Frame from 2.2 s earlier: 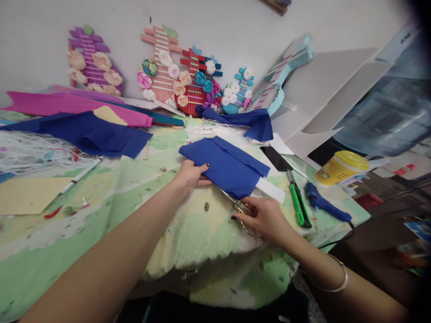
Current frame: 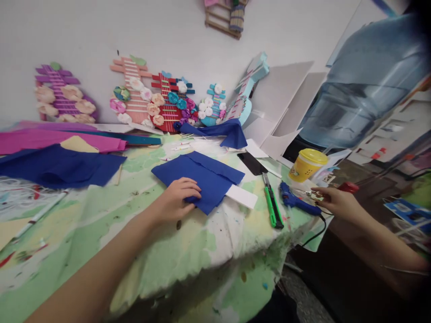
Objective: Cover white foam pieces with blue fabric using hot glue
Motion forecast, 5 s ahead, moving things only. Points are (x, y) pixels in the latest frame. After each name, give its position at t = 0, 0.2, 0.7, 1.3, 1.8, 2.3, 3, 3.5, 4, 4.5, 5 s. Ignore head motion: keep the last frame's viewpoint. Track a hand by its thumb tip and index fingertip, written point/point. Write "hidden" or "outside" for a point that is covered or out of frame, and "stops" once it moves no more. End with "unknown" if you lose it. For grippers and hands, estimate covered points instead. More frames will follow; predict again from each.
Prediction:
gold-handled scissors: (312, 194) (307, 192) (302, 196) stops
blue hot glue gun: (295, 200) (295, 200) (288, 196) (292, 199) (308, 196) (274, 193) (239, 208) (220, 203) (216, 203) (212, 205) (209, 205)
left hand: (196, 204)/(203, 200) (196, 195)/(199, 197) (194, 187)/(193, 186) (188, 195)/(196, 194) (191, 204)/(199, 187) (190, 203)/(200, 199) (194, 202)/(194, 206) (191, 204)/(192, 207) (179, 200)/(189, 195) (185, 198)/(187, 201) (183, 197)/(186, 199)
right hand: (316, 198)/(311, 193) (312, 195)/(307, 191) (294, 196)/(292, 190) (298, 207)/(294, 198) (305, 209)/(307, 196) (265, 202)/(264, 199) (239, 217)/(242, 217) (223, 213)/(224, 212) (217, 212)/(216, 212) (213, 213)/(213, 212) (210, 214)/(213, 213)

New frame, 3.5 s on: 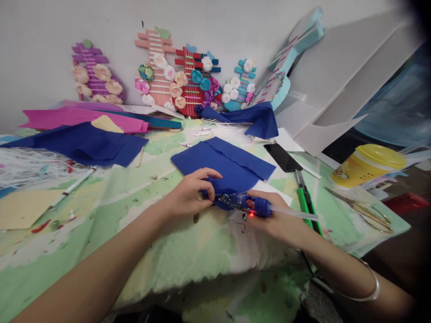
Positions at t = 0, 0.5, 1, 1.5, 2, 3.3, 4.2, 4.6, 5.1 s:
blue hot glue gun: (245, 203) (240, 202) (235, 202) (231, 203) (231, 205) (251, 213) (272, 214) (279, 212) (283, 213)
left hand: (211, 199)/(212, 202) (199, 192)/(210, 188) (205, 191)/(207, 195) (203, 189)/(206, 192) stops
right hand: (249, 215)/(251, 214) (241, 213)/(241, 213) (236, 212)/(237, 212) (233, 213)/(237, 214) (232, 215)/(238, 214) (250, 222)/(258, 222) (272, 223)/(283, 227) (278, 222)/(288, 226) (284, 224)/(289, 224)

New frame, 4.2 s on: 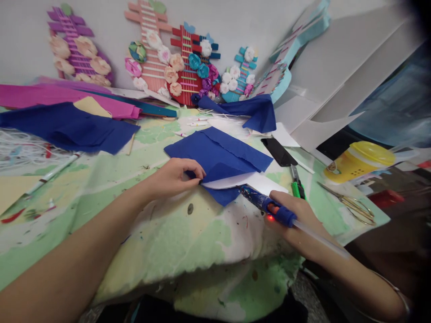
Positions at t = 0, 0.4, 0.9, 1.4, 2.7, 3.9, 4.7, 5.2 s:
blue hot glue gun: (268, 205) (276, 204) (280, 205) (337, 209) stops
left hand: (202, 180)/(201, 182) (200, 180)/(201, 182) (201, 180)/(201, 182) (201, 181)/(203, 183) (199, 179)/(211, 186) (215, 193)/(210, 186) (211, 186)/(210, 189) (211, 185)/(210, 187)
right hand: (268, 215)/(279, 218) (273, 213)/(283, 217) (279, 215)/(285, 216) (331, 222)/(338, 215) (235, 192)/(231, 196) (236, 186)/(233, 187) (236, 182)/(236, 186) (234, 180)/(234, 184)

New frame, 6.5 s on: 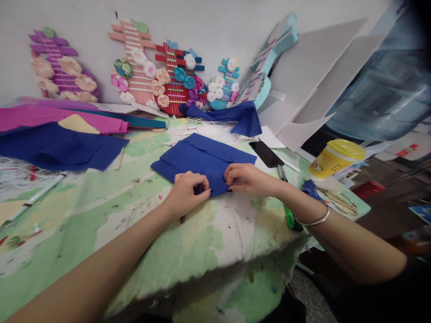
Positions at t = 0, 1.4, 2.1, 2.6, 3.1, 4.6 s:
left hand: (209, 189)/(206, 193) (216, 191)/(208, 191) (216, 191)/(211, 191) (217, 188)/(209, 191) (218, 189)/(208, 191) (209, 177)/(212, 174)
right hand: (230, 188)/(233, 190) (232, 196)/(230, 191) (232, 188)/(231, 191) (237, 192)/(232, 185) (235, 189)/(234, 183) (213, 203)/(205, 196)

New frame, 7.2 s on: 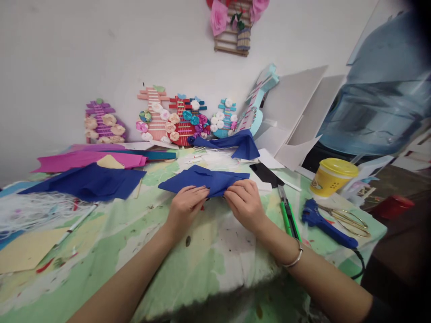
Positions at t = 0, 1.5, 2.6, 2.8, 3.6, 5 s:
white foam piece covered in blue fabric: (205, 180) (202, 182) (200, 183) (201, 183) (201, 185) (208, 204)
left hand: (205, 198)/(212, 194) (202, 202)/(210, 199) (212, 212)/(214, 202) (213, 210)/(218, 206) (214, 215)/(218, 212) (198, 206)/(196, 197)
right hand: (229, 196)/(224, 196) (234, 191)/(231, 177) (228, 206)/(225, 207) (226, 206)/(226, 206) (219, 208)/(212, 201) (233, 219)/(237, 216)

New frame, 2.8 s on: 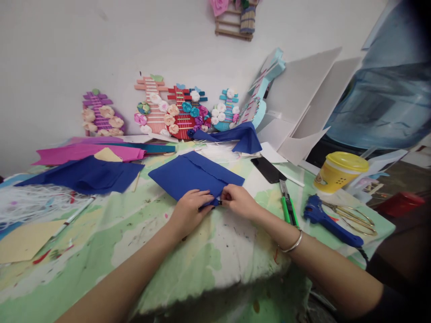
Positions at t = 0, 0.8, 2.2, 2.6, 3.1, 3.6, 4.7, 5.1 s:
white foam piece covered in blue fabric: (199, 177) (199, 179) (205, 199) (206, 204) (210, 202) stops
left hand: (211, 205)/(216, 201) (211, 210)/(216, 208) (194, 201)/(194, 191) (192, 206)/(188, 196) (192, 197)/(186, 185) (237, 242)/(238, 232) (232, 236)/(238, 221) (227, 236)/(236, 236)
right hand: (225, 201)/(224, 201) (217, 203)/(210, 196) (231, 215)/(235, 212) (248, 246)/(250, 219) (237, 239)/(233, 231) (256, 231)/(241, 223) (259, 225)/(248, 217) (257, 228)/(247, 218)

